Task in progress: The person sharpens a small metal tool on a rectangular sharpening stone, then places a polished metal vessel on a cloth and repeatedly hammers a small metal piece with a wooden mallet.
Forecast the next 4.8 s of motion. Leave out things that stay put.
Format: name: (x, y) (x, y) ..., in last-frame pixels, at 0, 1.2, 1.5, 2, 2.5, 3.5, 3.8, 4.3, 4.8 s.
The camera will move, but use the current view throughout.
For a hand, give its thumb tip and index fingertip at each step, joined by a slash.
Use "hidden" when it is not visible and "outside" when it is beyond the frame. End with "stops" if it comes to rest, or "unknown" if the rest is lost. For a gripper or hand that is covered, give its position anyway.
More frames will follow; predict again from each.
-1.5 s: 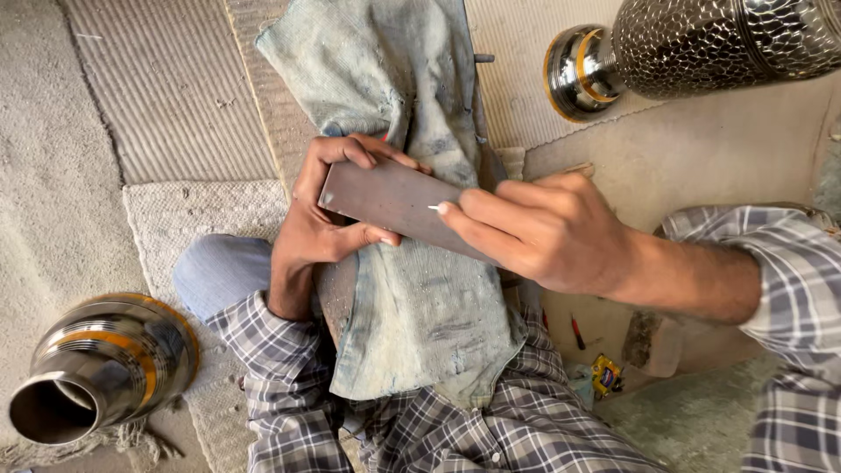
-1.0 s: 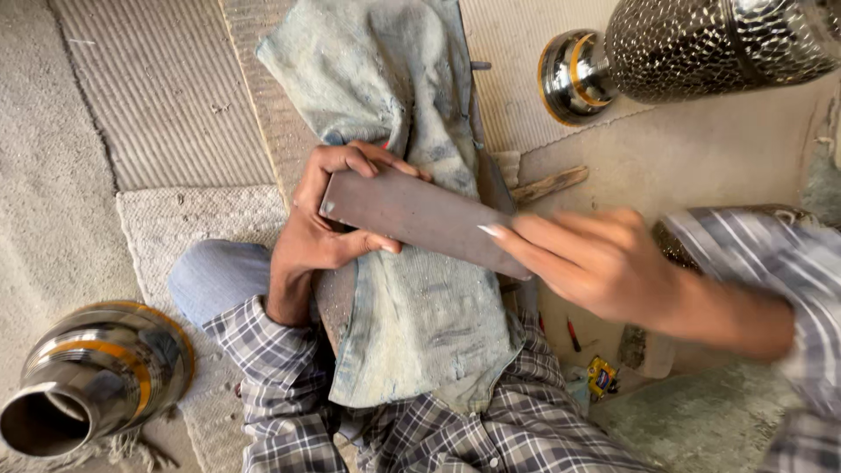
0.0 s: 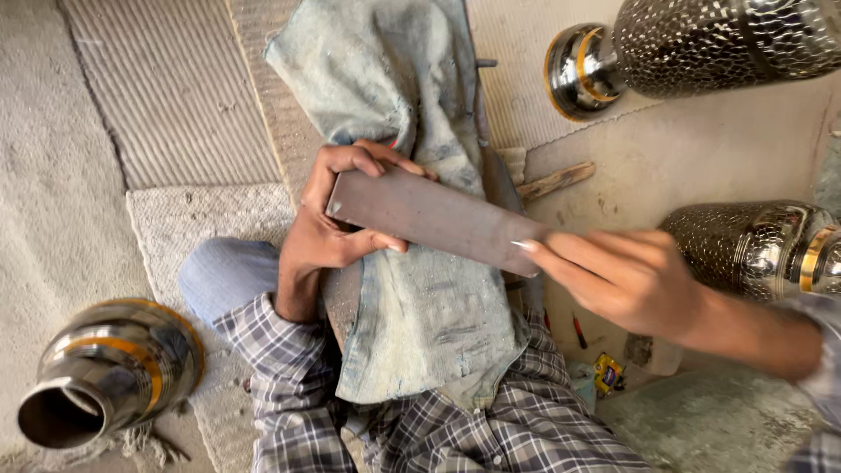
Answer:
small red-handled metal tool: (527, 246) (554, 255) (460, 212) (530, 239) (545, 254) (466, 212) (549, 254) (516, 236) (462, 214)
right hand: (516, 252)/(503, 237) (551, 257)/(534, 244) (500, 232)/(482, 219) (549, 246)/(523, 232) (543, 253)/(524, 237) (516, 233)/(493, 218) (547, 251)/(532, 235) (535, 252)/(515, 232) (507, 233)/(487, 218)

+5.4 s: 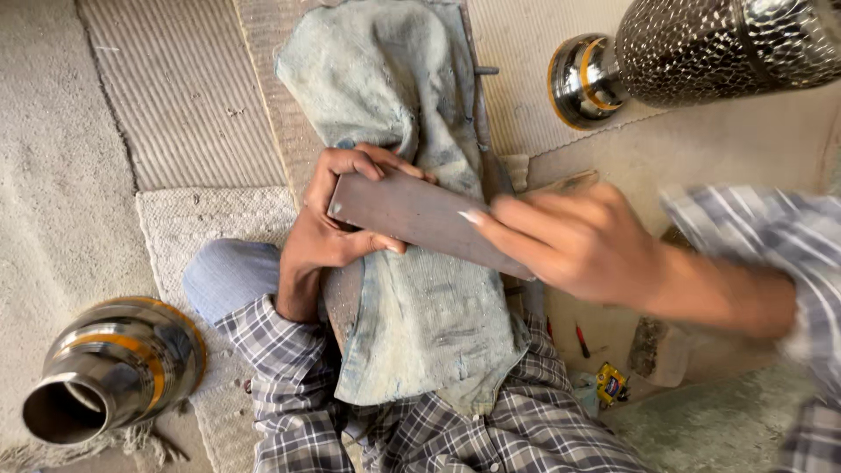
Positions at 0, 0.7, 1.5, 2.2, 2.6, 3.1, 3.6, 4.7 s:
small red-handled metal tool: (473, 218) (459, 216) (507, 241) (486, 226) (472, 215) (563, 259) (567, 264) (572, 263)
right hand: (509, 235)/(490, 219) (505, 236)/(487, 219) (531, 251)/(507, 235) (504, 241)/(480, 216) (505, 228)/(486, 217) (570, 270)/(546, 256) (562, 269)/(556, 257) (563, 267)/(547, 260)

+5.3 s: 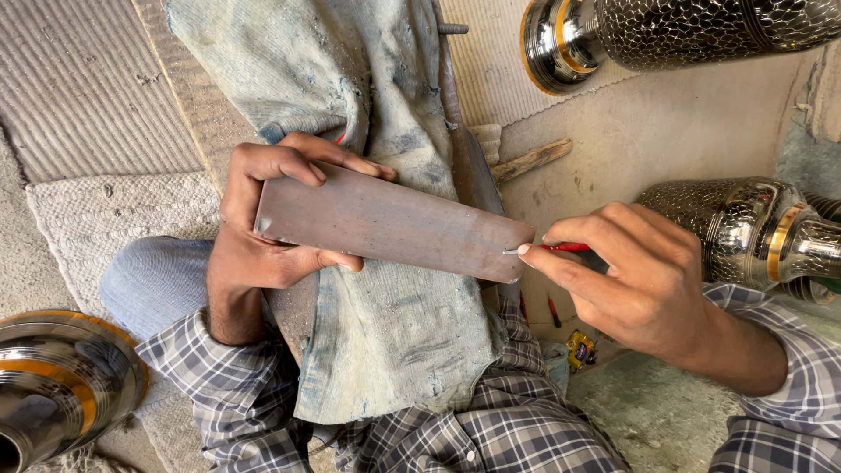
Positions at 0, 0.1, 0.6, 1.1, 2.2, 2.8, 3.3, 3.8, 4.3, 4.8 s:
small red-handled metal tool: (552, 247) (553, 250) (527, 248) (455, 220) (517, 245) (388, 183) (451, 208) (512, 245) (517, 242) (463, 219)
left hand: (356, 263)/(317, 179) (357, 263)/(319, 179) (357, 265)/(321, 181) (359, 259)/(323, 175) (354, 246)/(320, 157) (356, 247)/(319, 163) (355, 253)/(322, 164) stops
right hand: (554, 254)/(526, 252) (547, 257)/(527, 255) (551, 253)/(533, 252) (500, 222)/(468, 214) (536, 230)/(502, 225) (453, 193)/(425, 193) (506, 212)/(465, 203) (536, 235)/(495, 221) (542, 236)/(507, 229) (502, 217)/(465, 209)

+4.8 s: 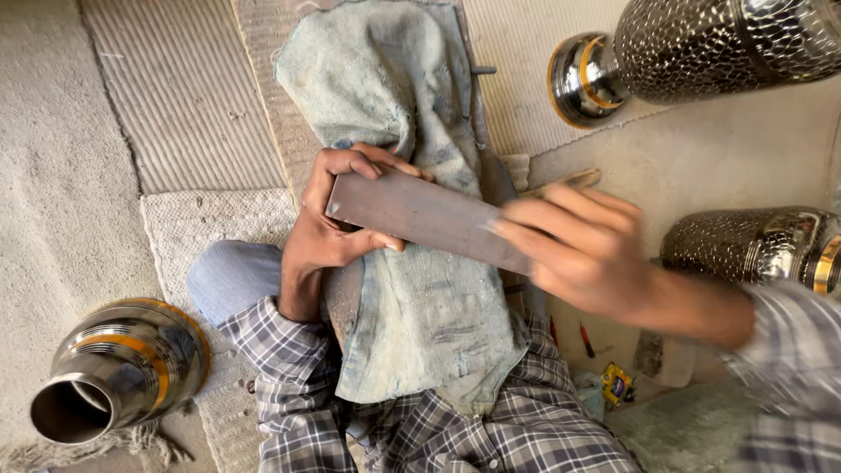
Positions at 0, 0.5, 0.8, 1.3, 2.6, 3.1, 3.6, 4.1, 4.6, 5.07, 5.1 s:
small red-handled metal tool: (493, 226) (442, 198) (543, 251) (503, 228) (554, 253) (565, 260) (570, 259) (569, 254) (540, 255) (539, 251) (524, 243)
right hand: (527, 226)/(494, 217) (492, 203)/(466, 200) (575, 241)/(541, 238) (535, 222)/(498, 213) (554, 253)/(541, 247) (560, 260)/(550, 252) (563, 265)/(545, 257) (574, 258)/(550, 254) (565, 258)/(545, 254) (562, 248)/(538, 242) (551, 240)/(527, 235)

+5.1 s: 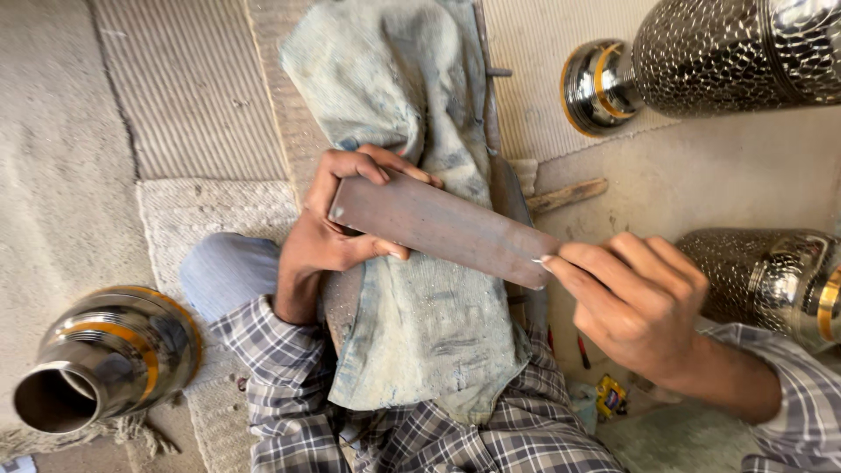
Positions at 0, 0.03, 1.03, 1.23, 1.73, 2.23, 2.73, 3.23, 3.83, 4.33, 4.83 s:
small red-handled metal tool: (547, 261) (532, 252) (449, 198) (551, 257) (478, 217) (436, 184) (456, 204) (519, 247) (479, 222) (423, 192) (419, 192)
right hand: (571, 259)/(547, 252) (560, 251)/(536, 244) (500, 206)/(474, 201) (582, 249)/(542, 230) (521, 225)/(488, 209) (498, 211)/(475, 202) (509, 225)/(485, 211) (548, 243)/(513, 227) (518, 227)/(485, 216) (484, 210)/(468, 206) (475, 209)/(457, 200)

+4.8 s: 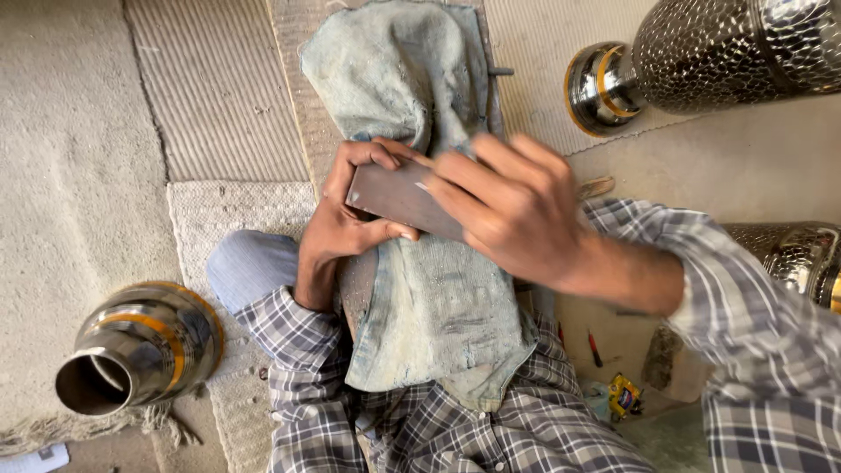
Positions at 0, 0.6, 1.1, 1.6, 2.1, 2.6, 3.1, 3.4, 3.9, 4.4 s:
small red-handled metal tool: (430, 187) (547, 249) (519, 235) (463, 203) (431, 180) (548, 249) (516, 335) (522, 339) (526, 341) (529, 345)
left hand: (416, 241)/(392, 168) (420, 243)/(400, 169) (417, 247)/(394, 172) (414, 242)/(392, 169) (413, 233)/(390, 163) (403, 239)/(356, 139) (508, 335)/(500, 310) (512, 337)/(509, 320) stops
right hand: (483, 202)/(465, 194) (561, 236)/(524, 225) (551, 238)/(521, 224) (491, 196)/(471, 195) (474, 188)/(452, 183) (557, 256)/(545, 250) (520, 335)/(509, 319) (524, 338)/(511, 321) (531, 335)/(516, 323) (534, 321)/(510, 320)

